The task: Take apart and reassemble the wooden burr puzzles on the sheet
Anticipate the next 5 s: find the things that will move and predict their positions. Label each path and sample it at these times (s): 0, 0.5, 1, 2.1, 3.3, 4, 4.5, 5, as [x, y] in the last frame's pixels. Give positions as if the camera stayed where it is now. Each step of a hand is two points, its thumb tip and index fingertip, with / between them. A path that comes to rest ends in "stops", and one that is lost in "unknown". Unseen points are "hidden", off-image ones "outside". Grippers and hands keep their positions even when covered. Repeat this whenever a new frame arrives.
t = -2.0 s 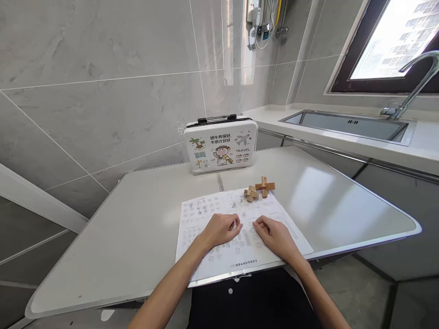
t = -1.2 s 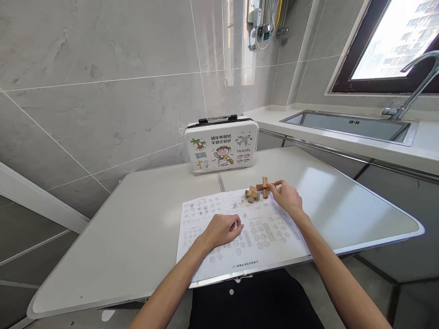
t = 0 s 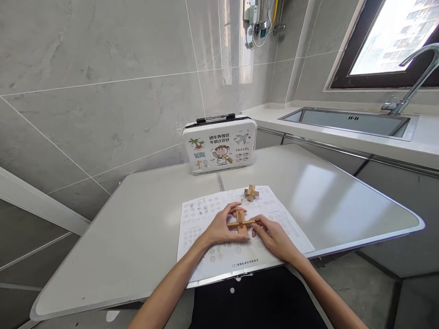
large wooden burr puzzle of flat slats: [241, 223] [242, 222] [242, 223] [242, 221] [243, 222] [240, 217] [235, 214] [231, 207]
notched wooden slat: hidden hidden hidden hidden hidden [249, 226] [240, 233] [241, 226]
left hand: [249, 243]/[244, 205] [251, 242]/[249, 210] [251, 242]/[249, 211] [252, 240]/[246, 203] [252, 241]/[248, 210] [246, 229]/[246, 211] [237, 209]/[238, 207] [227, 200]/[232, 203]

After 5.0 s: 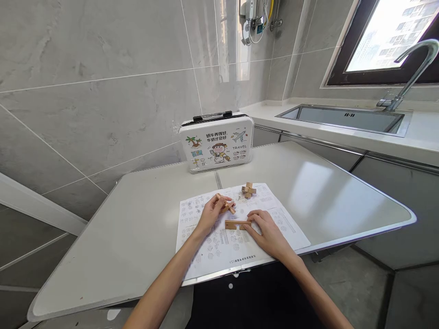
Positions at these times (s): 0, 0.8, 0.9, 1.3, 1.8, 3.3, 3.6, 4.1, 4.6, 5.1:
large wooden burr puzzle of flat slats: [228, 205] [235, 217] [235, 217] [234, 216] [229, 213] [231, 210] [233, 213] [237, 218] [233, 211] [237, 214]
notched wooden slat: [237, 224] [239, 226] [239, 226] [239, 226] [239, 226] [239, 226] [239, 226] [245, 225] [237, 213] [239, 216]
left hand: [224, 198]/[229, 201] [233, 206]/[234, 211] [235, 208]/[237, 211] [237, 212]/[239, 217] [230, 204]/[237, 209] [236, 209]/[239, 212] [239, 213]/[242, 213] [246, 225]/[244, 213] [239, 216]/[237, 205] [243, 223]/[247, 208]
right hand: [246, 225]/[247, 225] [248, 223]/[245, 210] [246, 228]/[240, 213] [243, 233]/[236, 223] [234, 228]/[229, 224] [252, 216]/[249, 215] [256, 215]/[254, 214] [255, 215]/[254, 214] [250, 222]/[249, 222] [249, 225]/[248, 219]

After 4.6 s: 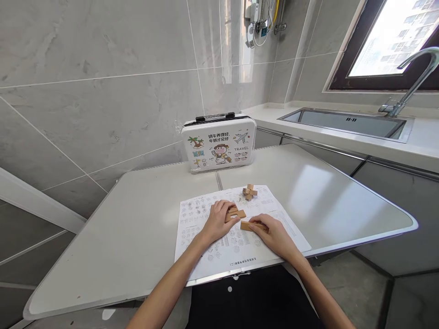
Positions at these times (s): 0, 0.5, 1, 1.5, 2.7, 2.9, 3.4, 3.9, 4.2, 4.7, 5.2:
large wooden burr puzzle of flat slats: [234, 212] [239, 215] [242, 216] [241, 220] [206, 194] [199, 197] [194, 202] [189, 207] stops
notched wooden slat: [239, 215] [241, 217] [243, 217] hidden hidden hidden hidden [191, 201] stops
small chunky wooden burr puzzle: [250, 192] [250, 192] [250, 192] [250, 192] [250, 192] [250, 192] [250, 192] [249, 192] [231, 192] [222, 196] [224, 199]
left hand: [240, 218]/[238, 207] [245, 225]/[248, 210] [250, 237]/[252, 211] [250, 235]/[249, 213] [207, 202]/[204, 192] [200, 205]/[198, 195] [209, 212]/[207, 196] [235, 217]/[242, 212] [229, 205]/[225, 197] [227, 201]/[224, 191] [228, 207]/[226, 191]
right hand: [251, 224]/[250, 223] [250, 227]/[248, 221] [260, 214]/[262, 219] [252, 222]/[252, 220] [253, 221]/[252, 221] [253, 221]/[252, 222] [253, 221]/[251, 221] [251, 191]/[256, 198] [235, 189]/[236, 196] [228, 196]/[229, 202] [230, 206]/[223, 205]

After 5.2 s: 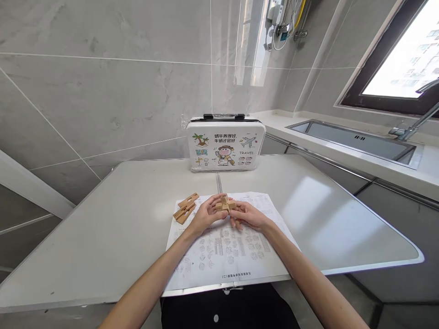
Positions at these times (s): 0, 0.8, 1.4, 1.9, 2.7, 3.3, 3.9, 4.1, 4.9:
small chunky wooden burr puzzle: [224, 205] [224, 200] [224, 202] [224, 202] [222, 203] [221, 207] [220, 209] [219, 210] [212, 210]
left hand: [227, 213]/[227, 195] [231, 211]/[223, 194] [228, 217]/[226, 201] [223, 205]/[223, 200] [218, 200]/[217, 206] [212, 210]/[212, 213] [220, 220]/[214, 218] [223, 220]/[218, 211] [219, 211]/[217, 211]
right hand: [230, 213]/[222, 210] [229, 206]/[228, 204] [231, 203]/[227, 199] [230, 203]/[227, 199] [229, 207]/[227, 206] [233, 210]/[236, 210] [230, 211]/[236, 214] [228, 210]/[229, 215] [229, 206]/[229, 212]

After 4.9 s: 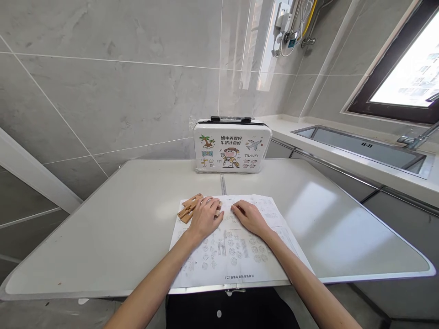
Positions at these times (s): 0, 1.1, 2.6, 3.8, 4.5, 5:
small chunky wooden burr puzzle: [217, 210] [201, 204] stops
left hand: [223, 211]/[221, 211] [228, 225]/[233, 228] [226, 225]/[231, 228] [227, 227]/[232, 230] [226, 227]/[232, 230] [215, 208]/[220, 213]

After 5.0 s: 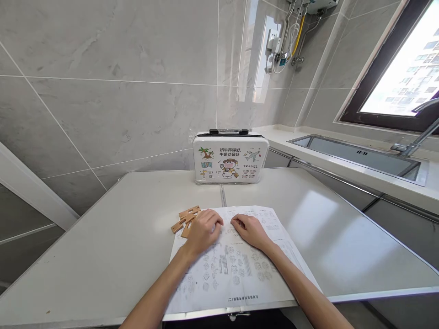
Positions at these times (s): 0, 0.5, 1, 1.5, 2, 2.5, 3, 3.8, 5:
large wooden burr puzzle of flat slats: [186, 218] [188, 219] [188, 215] [189, 210] [187, 207] [187, 205] [224, 216] [229, 214] [218, 209]
notched wooden slat: [189, 212] hidden hidden hidden hidden hidden [235, 210] [243, 206] [233, 208]
left hand: [217, 222]/[221, 227] [191, 229]/[192, 211] [189, 222]/[189, 213] [187, 215]/[188, 212] [188, 213]/[187, 208] [186, 209]/[185, 206] [229, 217]/[228, 219] [227, 209]/[230, 216] [225, 213]/[221, 200]
right hand: [234, 221]/[232, 226] [234, 220]/[232, 226] [234, 220]/[232, 226] [234, 220]/[232, 225] [234, 220]/[232, 226] [235, 220]/[233, 226] [239, 209]/[235, 215] [246, 204]/[248, 213] [239, 210]/[246, 216]

